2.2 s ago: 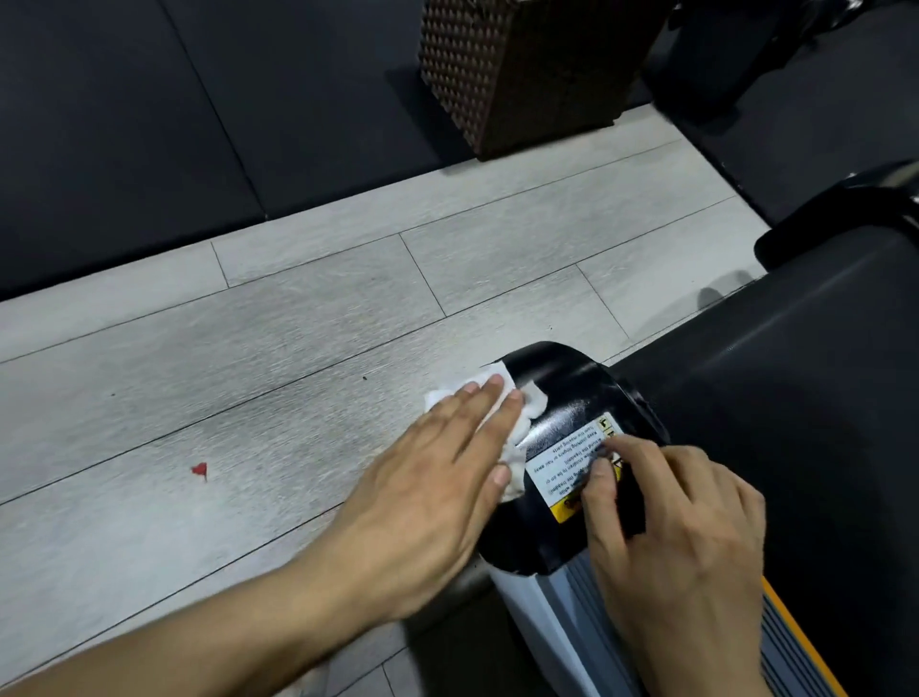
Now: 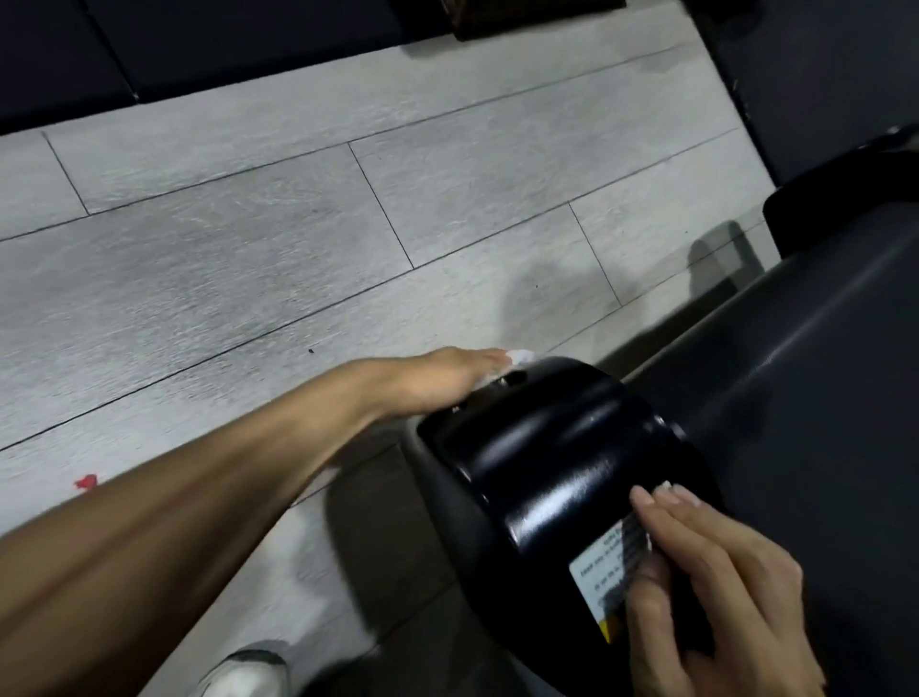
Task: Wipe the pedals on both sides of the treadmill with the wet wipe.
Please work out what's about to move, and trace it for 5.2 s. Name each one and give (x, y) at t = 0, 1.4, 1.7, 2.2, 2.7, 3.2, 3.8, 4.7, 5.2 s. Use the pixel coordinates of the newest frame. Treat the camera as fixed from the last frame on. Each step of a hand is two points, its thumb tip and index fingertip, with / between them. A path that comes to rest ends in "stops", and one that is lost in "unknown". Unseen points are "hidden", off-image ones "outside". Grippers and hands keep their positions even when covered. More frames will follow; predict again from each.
white wet wipe: hidden (447, 556) (488, 580) (406, 482) (400, 431) (478, 583) (648, 436) outside outside

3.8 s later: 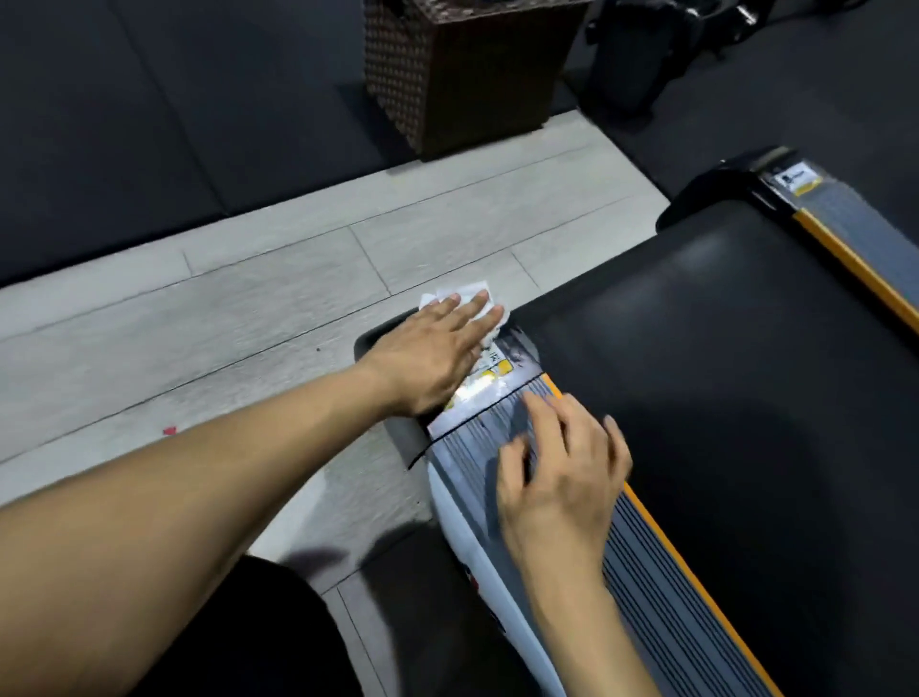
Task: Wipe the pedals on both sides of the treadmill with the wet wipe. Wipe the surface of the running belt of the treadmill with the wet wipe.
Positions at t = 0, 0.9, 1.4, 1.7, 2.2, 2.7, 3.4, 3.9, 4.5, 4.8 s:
white wet wipe: (465, 308) (570, 428) (570, 464) (619, 478) outside outside outside outside outside outside
left hand: (478, 345)/(496, 303) (576, 481)/(595, 444) (553, 452)/(575, 434) (574, 486)/(580, 462) outside outside outside outside outside outside
right hand: (527, 440)/(529, 402) (621, 491)/(643, 452) (552, 500)/(558, 465) (601, 506)/(603, 478) outside outside outside outside outside outside

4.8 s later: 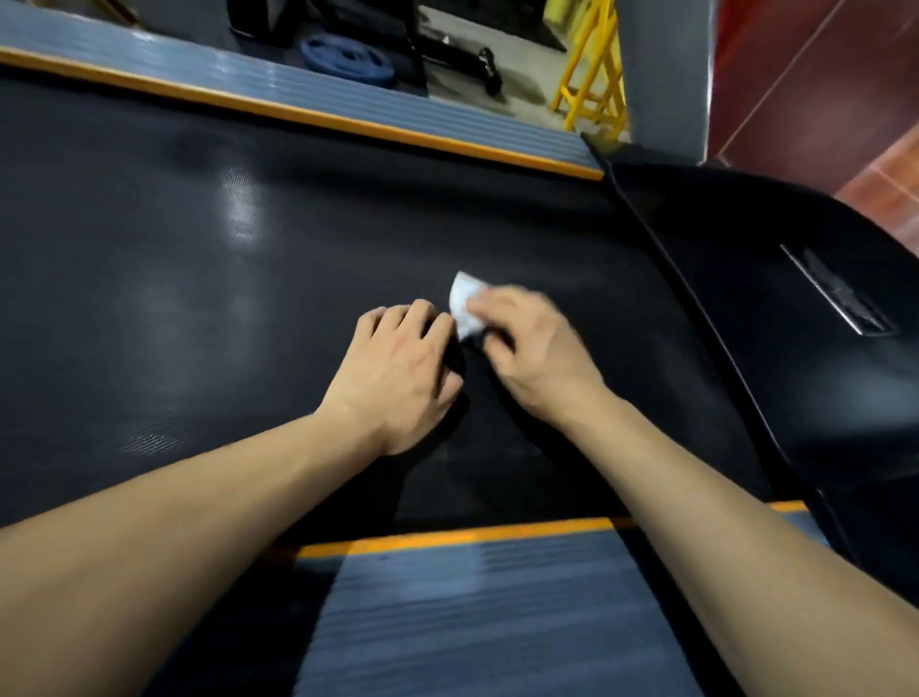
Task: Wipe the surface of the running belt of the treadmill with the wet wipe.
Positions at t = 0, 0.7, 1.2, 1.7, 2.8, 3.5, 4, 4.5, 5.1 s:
white wet wipe: (468, 303) (542, 284) (574, 201) (570, 180) (525, 175) (600, 202) (611, 221) (629, 245) (460, 253)
left hand: (449, 370)/(436, 350) (498, 294)/(492, 257) (500, 288)/(498, 248) (499, 289)/(496, 251) (499, 288)/(496, 249) (501, 285)/(499, 243) (500, 285)/(497, 245) (497, 292)/(491, 259) (411, 338)/(425, 289)
right hand: (493, 342)/(469, 318) (561, 315)/(538, 307) (590, 211)/(571, 199) (579, 184)/(566, 188) (532, 190)/(524, 192) (611, 218)/(598, 209) (626, 237)/(611, 239) (640, 268)/(628, 271) (481, 282)/(464, 292)

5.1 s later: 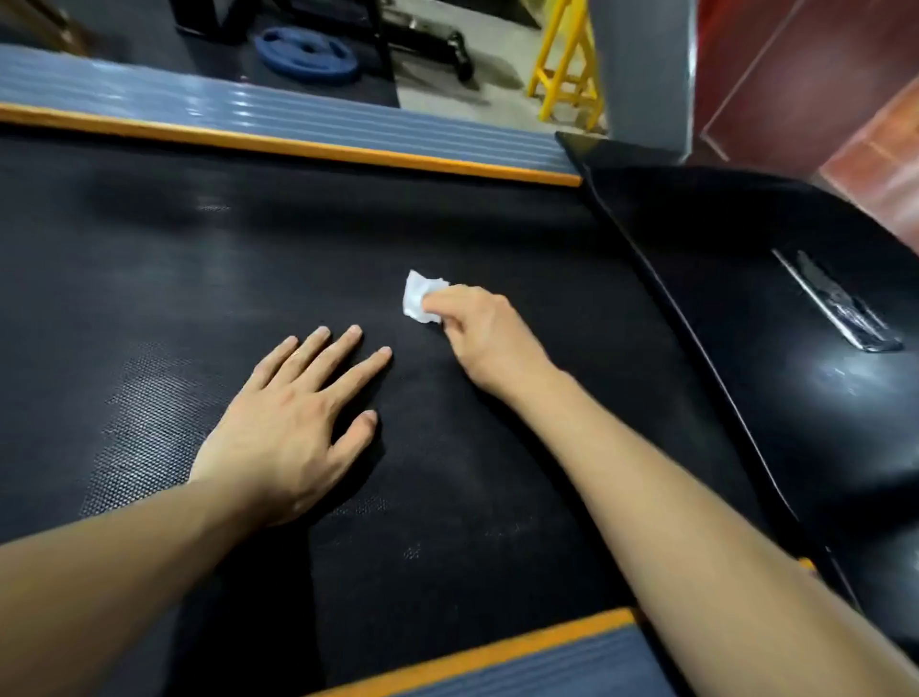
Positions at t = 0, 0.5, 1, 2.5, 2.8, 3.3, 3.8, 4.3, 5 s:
white wet wipe: (424, 296) (413, 319) (470, 337) (689, 404) (451, 467) (575, 472) (694, 496) (713, 504) (477, 473)
left hand: (372, 408)/(385, 342) (372, 410)/(383, 345) (373, 412)/(382, 345) (384, 467)/(376, 407) (388, 493)/(385, 414) (390, 493)/(385, 410) (391, 491)/(385, 408) (389, 493)/(383, 408) (352, 501)/(366, 426)
right hand: (449, 326)/(431, 338) (432, 368)/(413, 367) (489, 376)/(471, 375) (727, 443)/(698, 450) (488, 508)/(452, 496) (594, 494)/(571, 482) (691, 496)/(685, 501) (717, 497)/(724, 511) (512, 494)/(483, 497)

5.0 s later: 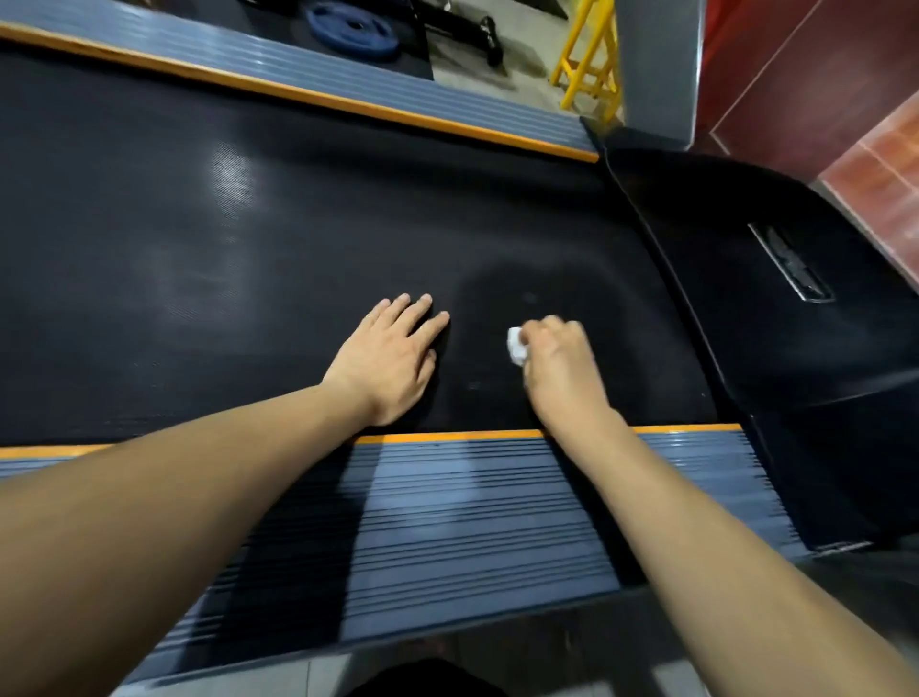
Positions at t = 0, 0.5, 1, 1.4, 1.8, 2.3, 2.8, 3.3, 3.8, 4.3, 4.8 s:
white wet wipe: (517, 345) (439, 321) (433, 219) (469, 146) (423, 147) (437, 147) (442, 171) (474, 207) (413, 254) (406, 333) (491, 245)
left hand: (435, 349)/(439, 311) (347, 324)/(355, 283) (347, 313)/(352, 281) (341, 293)/(327, 249) (341, 292)/(329, 246) (343, 293)/(330, 245) (343, 293)/(330, 247) (327, 288)/(327, 246) stops
right hand: (540, 361)/(520, 360) (454, 333)/(447, 346) (455, 238)/(438, 234) (483, 161)/(473, 150) (439, 157)/(427, 154) (457, 162)/(443, 159) (459, 180)/(439, 184) (491, 220)/(482, 227) (434, 268)/(423, 278) (445, 347)/(417, 340) (517, 258)/(500, 264)

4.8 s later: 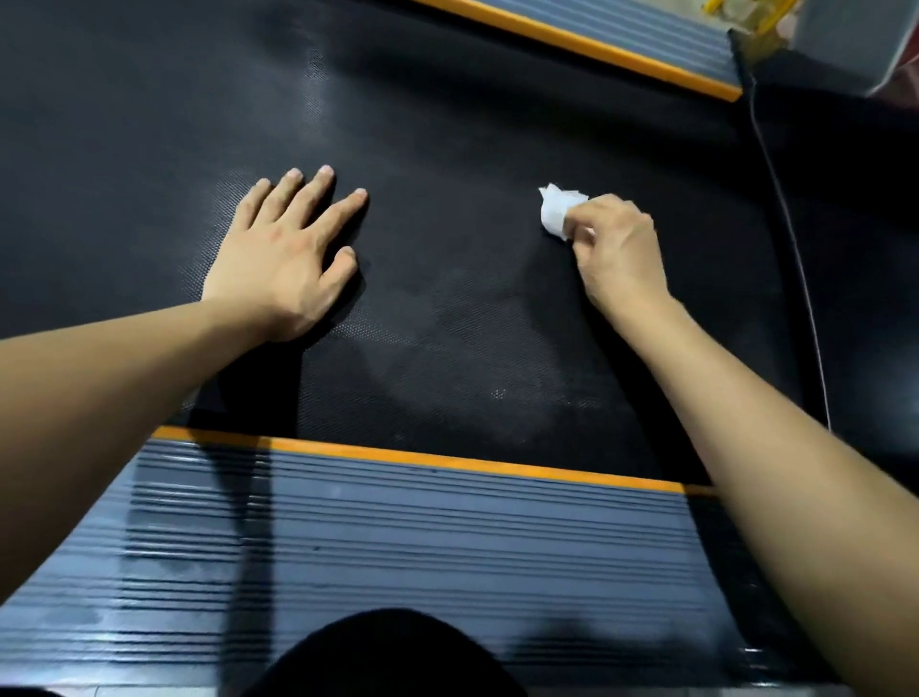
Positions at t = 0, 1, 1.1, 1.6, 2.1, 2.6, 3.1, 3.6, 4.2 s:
white wet wipe: (561, 210) (545, 359) (449, 396) (409, 170) (380, 85) (385, 88) (410, 112) (461, 82) (487, 81)
left hand: (347, 247)/(354, 191) (304, 284)/(316, 226) (306, 288)/(315, 229) (305, 286)/(313, 230) (290, 276)/(276, 215) (287, 271)/(274, 208) (280, 270)/(275, 210) (271, 268)/(275, 206) (269, 268)/(274, 203)
right hand: (592, 233)/(568, 236) (585, 383)/(561, 371) (489, 410)/(460, 405) (440, 190)/(417, 179) (406, 116)/(391, 107) (407, 123)/(392, 105) (440, 125)/(413, 124) (493, 82)/(472, 80) (523, 96)/(498, 89)

